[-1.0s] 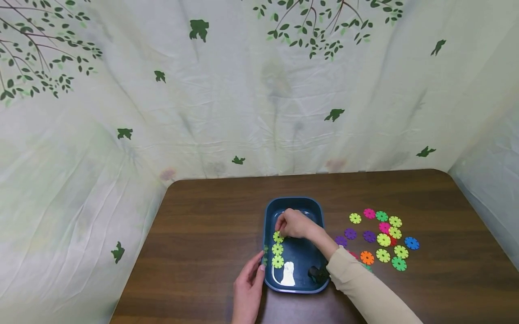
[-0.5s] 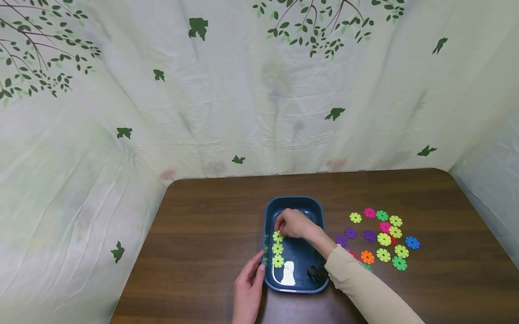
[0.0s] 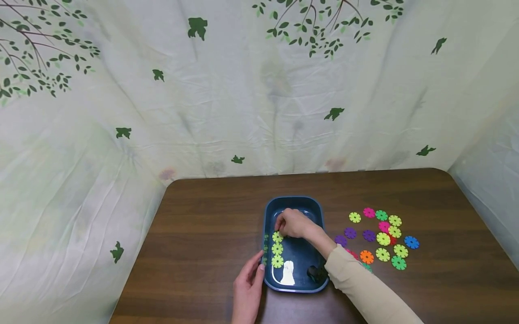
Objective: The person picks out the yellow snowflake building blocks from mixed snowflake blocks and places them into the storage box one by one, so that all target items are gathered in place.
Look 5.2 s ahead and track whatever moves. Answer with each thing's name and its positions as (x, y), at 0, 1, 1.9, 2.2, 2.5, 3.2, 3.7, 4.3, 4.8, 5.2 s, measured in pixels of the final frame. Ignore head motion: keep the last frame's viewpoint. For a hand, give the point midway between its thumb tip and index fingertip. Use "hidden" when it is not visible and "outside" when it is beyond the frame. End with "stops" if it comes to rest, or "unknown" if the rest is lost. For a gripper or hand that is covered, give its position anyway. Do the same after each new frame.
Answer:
right hand: (270, 230) (270, 222) (306, 239) (323, 241) (341, 250) (380, 255) (392, 251) (393, 252) (391, 250) (390, 248)

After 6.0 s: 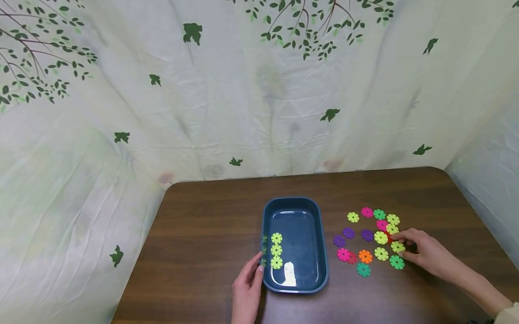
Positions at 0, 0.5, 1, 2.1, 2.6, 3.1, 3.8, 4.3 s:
yellow snowflake block: (398, 247) (399, 249) (401, 250) (380, 238) (368, 235) (351, 230) (338, 219) (330, 219)
right hand: (387, 248) (388, 250) (388, 253) (374, 240) (360, 235) (345, 231) (333, 218) (324, 217)

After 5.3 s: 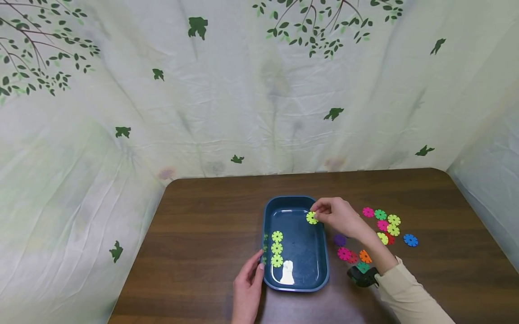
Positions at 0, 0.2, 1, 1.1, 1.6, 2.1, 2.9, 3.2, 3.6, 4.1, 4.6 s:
yellow snowflake block: (312, 218) (308, 219) (289, 219) (288, 219) (280, 219) (279, 220) (279, 224) stops
right hand: (306, 215) (302, 215) (283, 215) (281, 215) (274, 215) (272, 216) stops

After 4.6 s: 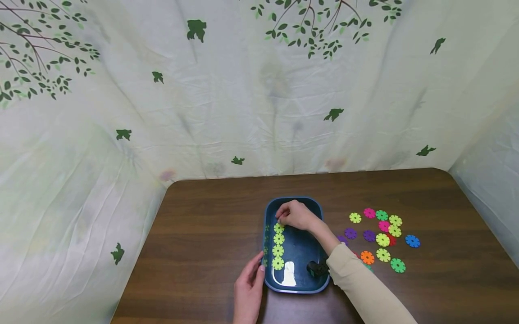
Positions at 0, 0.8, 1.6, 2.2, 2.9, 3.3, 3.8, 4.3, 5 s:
right hand: (271, 219) (272, 212) (296, 216) (321, 222) (345, 218) (346, 216) (344, 218) (345, 219) (350, 217)

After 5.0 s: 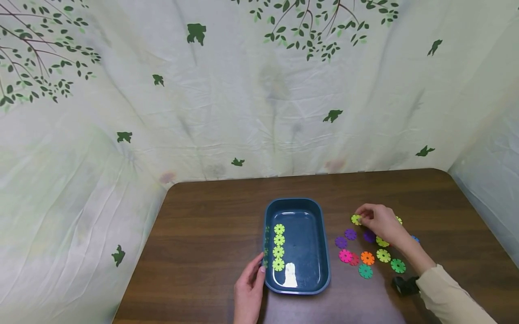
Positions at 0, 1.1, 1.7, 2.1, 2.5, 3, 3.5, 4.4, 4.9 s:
yellow snowflake block: (357, 220) (339, 213) (321, 212) (310, 212) (299, 212) (288, 209) (283, 209) (281, 216) (280, 218)
right hand: (349, 218) (334, 212) (316, 210) (303, 210) (292, 209) (282, 205) (277, 205) (275, 213) (275, 215)

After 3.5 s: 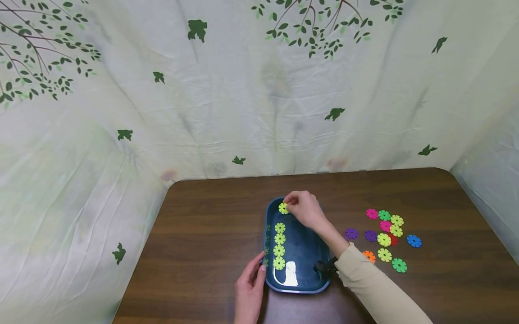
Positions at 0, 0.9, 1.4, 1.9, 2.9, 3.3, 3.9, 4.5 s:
yellow snowflake block: (284, 208) (281, 215) stops
right hand: (278, 204) (276, 212) (276, 214) (276, 213) (275, 209) (280, 212) (296, 223) (319, 237)

